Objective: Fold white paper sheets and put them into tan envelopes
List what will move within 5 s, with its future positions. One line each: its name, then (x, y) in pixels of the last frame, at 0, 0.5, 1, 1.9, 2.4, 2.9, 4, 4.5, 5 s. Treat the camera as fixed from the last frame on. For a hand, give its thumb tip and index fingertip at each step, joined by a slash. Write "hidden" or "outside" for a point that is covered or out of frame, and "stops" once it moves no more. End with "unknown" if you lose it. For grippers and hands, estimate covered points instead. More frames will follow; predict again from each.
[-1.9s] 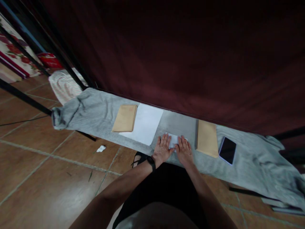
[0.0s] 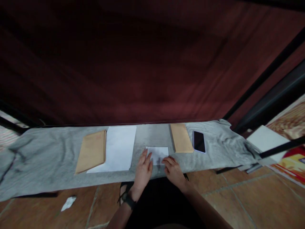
folded white paper: (157, 156) (157, 153) (157, 156) (156, 149) (156, 155) (157, 151) (158, 153) (156, 151) (155, 152)
left hand: (151, 161)/(152, 153) (157, 159)/(155, 149) (154, 159)/(149, 150) (153, 159)/(149, 156) (149, 156)/(142, 149) (149, 157)/(146, 149) (154, 158)/(150, 149) (154, 158)/(150, 149) (153, 171)/(153, 159)
right hand: (167, 167)/(160, 163) (160, 158)/(162, 149) (165, 153)/(163, 148) (161, 157)/(162, 158) (167, 154)/(169, 154) (167, 157)/(168, 152) (161, 163)/(158, 155) (159, 161)/(155, 153) (158, 158)/(158, 149)

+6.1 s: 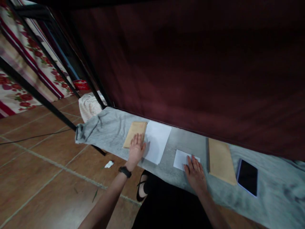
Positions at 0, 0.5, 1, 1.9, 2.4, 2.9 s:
folded white paper: (185, 161) (185, 161) (185, 161) (197, 161) (197, 161) hidden
tan envelope: (135, 134) (130, 135) (148, 144) (174, 158) (175, 159) (178, 159)
left hand: (146, 144)/(142, 136) (128, 142)/(123, 138) (154, 153)/(147, 155) (182, 179)/(185, 157) (180, 179)/(187, 156) (183, 179)/(191, 156)
right hand: (186, 168)/(189, 158) (186, 168)/(188, 158) (188, 166)/(188, 158) (191, 166)/(188, 166) (193, 168)/(189, 165) (194, 169)/(193, 170)

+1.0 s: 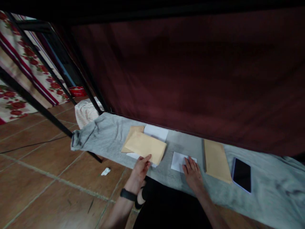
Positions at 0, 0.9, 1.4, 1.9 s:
folded white paper: (183, 163) (194, 161) (194, 161) hidden
tan envelope: (145, 147) (172, 160) (173, 161) (175, 161)
left hand: (152, 155)/(145, 158) (180, 181)/(182, 159) (178, 181)/(184, 157) (180, 181)/(187, 157)
right hand: (185, 167)/(185, 160) (188, 167)/(186, 168) (190, 170)/(186, 166) (191, 170)/(190, 171)

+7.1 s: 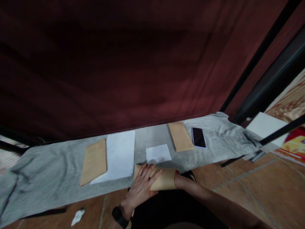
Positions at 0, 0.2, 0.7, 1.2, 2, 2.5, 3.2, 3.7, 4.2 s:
folded white paper: (158, 154) (158, 154) (158, 154) (160, 154) (158, 155) (165, 146) (163, 154) (164, 157) (161, 159)
tan envelope: (156, 179) (155, 176) (139, 172) (133, 173) (133, 172) (133, 171) (133, 171) (134, 171) (137, 171)
left hand: (155, 190)/(161, 170) (157, 188)/(165, 170) (146, 177)/(151, 159) (142, 180)/(144, 159) (140, 176)/(138, 158) (139, 177)/(137, 158) (140, 178)/(138, 159) (139, 178)/(137, 159) (143, 179)/(140, 158)

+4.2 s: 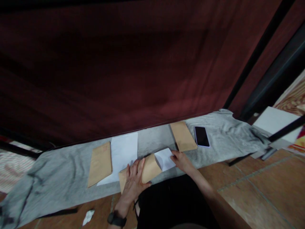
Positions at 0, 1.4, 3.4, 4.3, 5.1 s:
folded white paper: (164, 160) (170, 153) hidden hidden hidden
tan envelope: (140, 172) (153, 159) (156, 146) (155, 146) (155, 149)
left hand: (147, 180)/(143, 160) (153, 170)/(151, 154) (155, 164)/(153, 158) (155, 158)/(155, 153) (159, 140)/(159, 134)
right hand: (172, 157)/(170, 160) (167, 158)/(167, 156) (169, 158)/(170, 163) (165, 161)/(161, 155) (165, 161)/(160, 156)

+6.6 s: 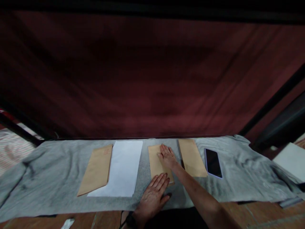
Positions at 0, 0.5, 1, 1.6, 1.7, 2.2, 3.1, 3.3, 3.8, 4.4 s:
left hand: (168, 198)/(171, 181) (168, 197)/(170, 181) (165, 168)/(167, 160) (165, 175)/(166, 164) (164, 185)/(164, 172) (159, 185)/(162, 180) (158, 189)/(163, 181) (164, 194)/(165, 181) (159, 197)/(160, 183) (158, 186)/(157, 176)
right hand: (160, 155)/(161, 147) (165, 175)/(164, 164) (168, 188)/(165, 175) (168, 188)/(166, 175) (168, 188)/(166, 175) (172, 183)/(167, 178) (167, 196)/(164, 183) (168, 196)/(164, 182) (170, 194)/(167, 180) (167, 188)/(167, 178)

